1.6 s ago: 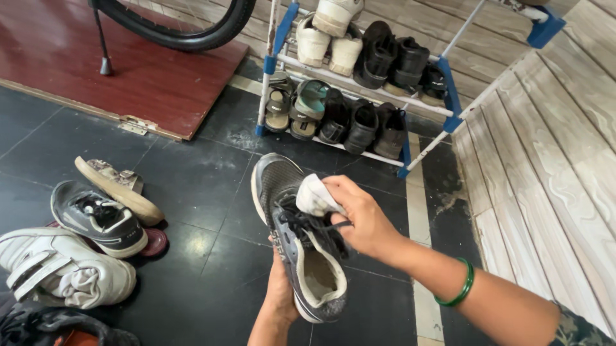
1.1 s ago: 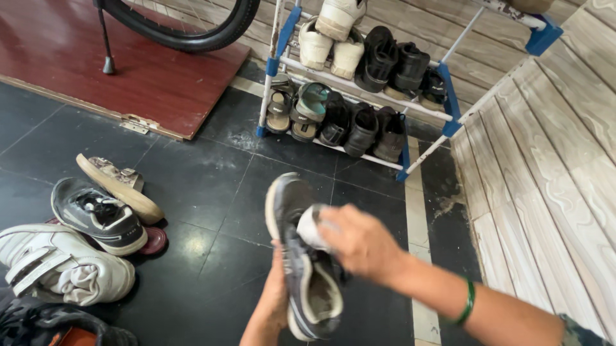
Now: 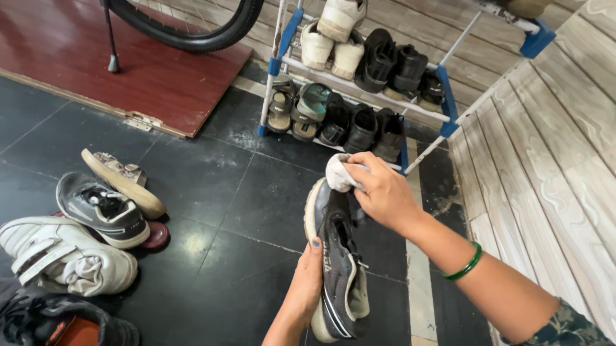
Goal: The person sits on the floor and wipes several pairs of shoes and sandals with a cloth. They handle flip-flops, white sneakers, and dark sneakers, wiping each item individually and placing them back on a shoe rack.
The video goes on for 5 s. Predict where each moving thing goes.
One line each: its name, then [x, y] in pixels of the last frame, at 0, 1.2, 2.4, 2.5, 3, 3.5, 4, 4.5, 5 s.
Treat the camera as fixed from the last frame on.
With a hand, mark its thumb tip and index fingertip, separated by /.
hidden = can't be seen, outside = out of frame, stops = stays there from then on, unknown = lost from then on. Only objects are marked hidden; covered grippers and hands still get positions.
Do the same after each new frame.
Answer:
dark grey sneaker with white sole: [335, 259] [327, 277] [317, 259] [314, 259] [288, 256] [288, 261] [301, 258] [254, 248] [267, 255]
white and grey cloth: [340, 173] [318, 236] [342, 187] [327, 212] [323, 217] [310, 188] [320, 180] [290, 253] [287, 231]
left hand: [313, 239]/[336, 243] [321, 254]/[311, 241] [292, 244]/[322, 253] [292, 242]/[321, 252] [264, 239]/[308, 244] [284, 262]/[311, 248] [293, 272]/[323, 268] [236, 242]/[269, 229] [241, 247]/[277, 235]
right hand: [357, 189]/[343, 168] [331, 243]/[314, 238] [364, 204]/[346, 191] [347, 229]/[325, 217] [343, 227]/[321, 221] [334, 214]/[316, 185] [339, 194]/[319, 172] [317, 280]/[297, 252] [310, 252]/[292, 228]

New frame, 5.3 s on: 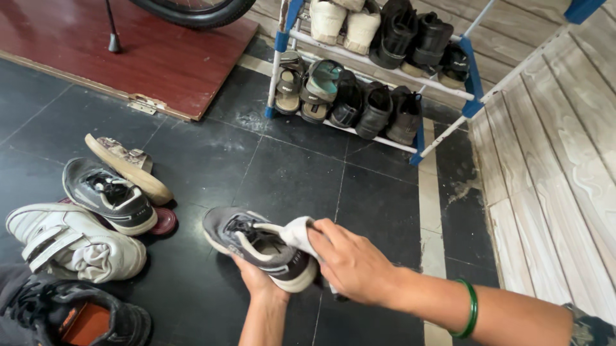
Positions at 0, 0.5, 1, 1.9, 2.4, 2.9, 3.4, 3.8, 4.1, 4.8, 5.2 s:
dark grey sneaker with white sole: [258, 246] [250, 234] [277, 222] [298, 221] [321, 237] [322, 238] [332, 246] [330, 246] [322, 244] [342, 261] [294, 226]
white and grey cloth: [300, 235] [291, 270] [321, 245] [351, 195] [320, 207] [351, 194] [340, 184] [331, 198] [336, 202] [354, 203] [351, 239]
left hand: [232, 243]/[257, 223] [229, 249]/[253, 224] [256, 227]/[288, 215] [283, 218]/[276, 206] [304, 227]/[305, 214] [299, 233]/[318, 225] [307, 236]/[330, 232] [306, 236]/[328, 231] [298, 235]/[326, 241] [318, 244]/[347, 255] [266, 223]/[298, 213]
right hand: [324, 265]/[306, 235] [303, 285]/[284, 271] [334, 263]/[316, 256] [380, 212]/[354, 198] [346, 222]/[322, 211] [367, 207]/[347, 197] [355, 202]/[340, 187] [350, 218]/[332, 201] [359, 219]/[336, 203] [375, 218]/[354, 194] [361, 258]/[348, 228]

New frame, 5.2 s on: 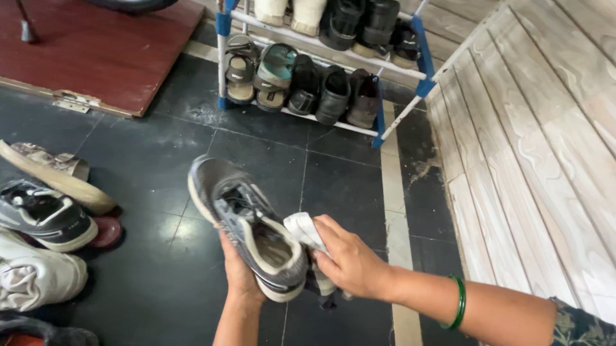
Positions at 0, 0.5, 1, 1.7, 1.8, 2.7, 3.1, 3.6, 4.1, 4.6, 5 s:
dark grey sneaker with white sole: [248, 227] [242, 192] [274, 141] [345, 115] [337, 109] [315, 70] [303, 79] stops
white and grey cloth: [306, 235] [317, 206] [344, 176] [380, 152] [368, 145] [307, 82] [292, 112] [256, 168] [142, 183] [56, 200] [102, 194]
grey mesh sneaker with white sole: [44, 215] [44, 215] [44, 215] [44, 215] [44, 215] [44, 215] [44, 215] [44, 215] [44, 215] [31, 208] [68, 207]
left hand: [219, 227]/[255, 211] [219, 197]/[244, 175] [264, 144]/[258, 134] [346, 146]/[340, 142] [334, 140]/[326, 135] [286, 115]/[287, 88] [284, 141]/[281, 113] [263, 201]/[246, 166] [131, 204]/[93, 178] [51, 218]/[14, 222] [70, 205]/[37, 202]
right hand: [318, 254]/[302, 224] [330, 233]/[321, 196] [329, 189]/[321, 150] [362, 157]/[368, 136] [351, 151]/[358, 130] [304, 95]/[315, 70] [293, 130]/[298, 102] [264, 185]/[263, 154] [138, 185]/[144, 168] [68, 216]/[72, 188] [118, 206]/[117, 185]

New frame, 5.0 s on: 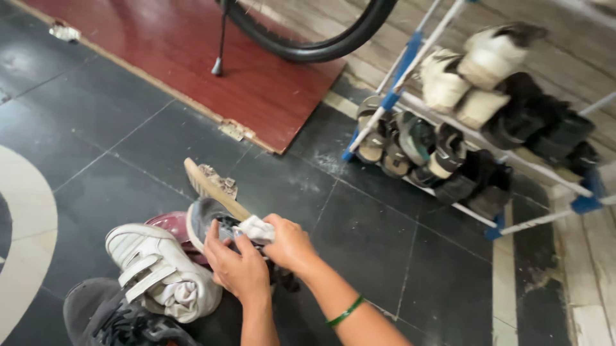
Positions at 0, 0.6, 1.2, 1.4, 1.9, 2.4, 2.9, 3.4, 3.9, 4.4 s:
white and grey cloth: [256, 230] [466, 288] [557, 304] outside outside outside [538, 320] [508, 307] [526, 291] [530, 296]
grey mesh sneaker with white sole: [223, 231] [372, 266] [447, 306] [421, 285] [404, 285] [415, 310] [406, 315] [414, 322] [434, 331] [444, 337]
left hand: [239, 239]/[214, 228] [367, 281]/[397, 269] [439, 312]/[458, 301] [425, 301]/[443, 290] [419, 304]/[431, 290] [417, 311]/[445, 314] [405, 306]/[452, 328] [418, 311]/[448, 321] [457, 337]/[444, 310] outside/[460, 310]
right hand: [267, 245]/[267, 224] [478, 313]/[473, 275] [576, 342]/[569, 296] outside outside outside outside/[544, 324] [529, 323]/[515, 308] [543, 314]/[537, 286] [545, 318]/[533, 291]

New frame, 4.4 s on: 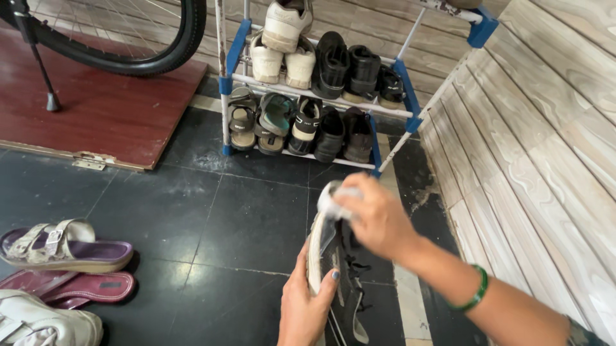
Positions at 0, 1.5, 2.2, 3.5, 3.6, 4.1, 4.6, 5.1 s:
white and grey cloth: [335, 201] [322, 189] [299, 291] [302, 294] [305, 297] [314, 283] [320, 276] [316, 223]
grey mesh sneaker with white sole: [335, 269] [323, 280] [271, 272] [265, 259] [272, 262] [279, 253] [272, 236] [256, 247]
left hand: [333, 272]/[309, 236] [292, 277]/[321, 275] [238, 272]/[274, 257] [238, 261]/[271, 249] [245, 259]/[266, 249] [264, 255]/[260, 240] [272, 249]/[241, 224] [237, 250]/[231, 235]
right hand: [351, 213]/[334, 196] [340, 199]/[325, 178] [326, 300]/[301, 291] [327, 304]/[307, 301] [316, 298]/[304, 294] [325, 281]/[313, 281] [333, 276]/[315, 272] [330, 223]/[318, 205]

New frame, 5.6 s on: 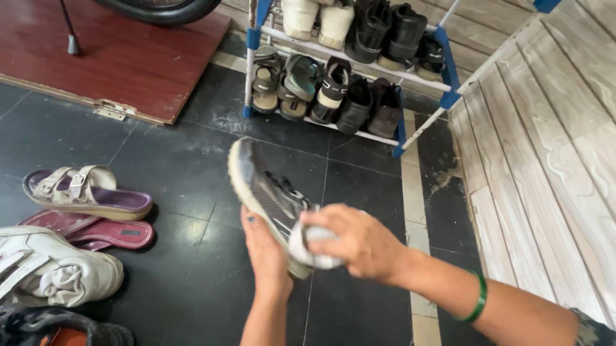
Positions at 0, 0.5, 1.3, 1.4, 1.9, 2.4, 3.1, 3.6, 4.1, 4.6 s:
white and grey cloth: [312, 244] [313, 250] [317, 260] [321, 260] [344, 264] [345, 219] [363, 190] [378, 197] [372, 173] [335, 193]
grey mesh sneaker with white sole: [269, 204] [291, 215] [272, 228] [272, 232] [285, 224] [315, 230] [339, 247] [352, 252] [356, 249] [342, 242]
left hand: [251, 215]/[255, 194] [261, 229]/[272, 205] [244, 244]/[271, 223] [245, 245]/[271, 222] [251, 233]/[295, 214] [277, 235]/[326, 229] [308, 239]/[347, 246] [322, 242]/[351, 249] [325, 240]/[347, 238] [315, 231]/[325, 220]
right hand: [336, 253]/[311, 245] [333, 262]/[310, 251] [316, 282]/[304, 269] [335, 278]/[322, 268] [359, 272]/[347, 264] [370, 244]/[345, 218] [387, 208]/[371, 188] [393, 203]/[380, 193] [386, 186]/[374, 173] [352, 203]/[335, 189]

